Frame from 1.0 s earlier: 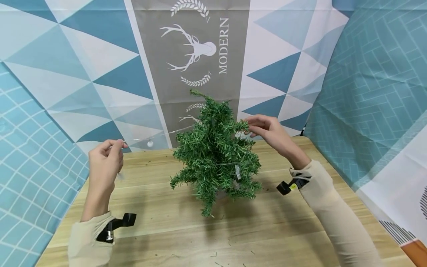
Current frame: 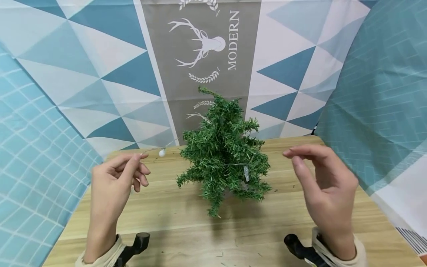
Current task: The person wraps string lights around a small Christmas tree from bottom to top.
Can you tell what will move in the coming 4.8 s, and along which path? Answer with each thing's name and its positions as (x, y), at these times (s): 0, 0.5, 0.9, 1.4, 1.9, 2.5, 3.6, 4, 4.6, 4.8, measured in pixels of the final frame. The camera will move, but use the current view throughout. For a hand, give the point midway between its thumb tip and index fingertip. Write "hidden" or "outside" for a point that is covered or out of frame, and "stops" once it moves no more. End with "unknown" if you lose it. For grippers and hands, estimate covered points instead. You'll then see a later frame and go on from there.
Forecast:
string lights with white bulbs and snowflakes: (162, 152) (167, 158) (175, 164) (188, 172) (200, 165) (206, 157) (223, 152) stops
left hand: (137, 156) (147, 166) (168, 179) (196, 188) (209, 180) (205, 177) (196, 168) stops
right hand: (294, 156) (238, 185) (205, 205) (200, 218) (235, 192) (267, 164) (285, 131) (277, 109) (281, 114) (282, 102)

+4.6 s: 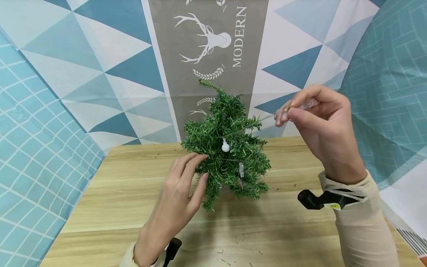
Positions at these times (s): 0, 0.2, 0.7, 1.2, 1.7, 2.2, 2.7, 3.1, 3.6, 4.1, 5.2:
left hand: (203, 166) (202, 166) (189, 162) (175, 136) (188, 108) (205, 94) (215, 90) (215, 93) (208, 95) stops
right hand: (290, 111) (290, 99) (278, 92) (272, 87) (256, 86) (233, 75) (220, 71) (213, 70) (216, 74) (217, 95) (216, 95)

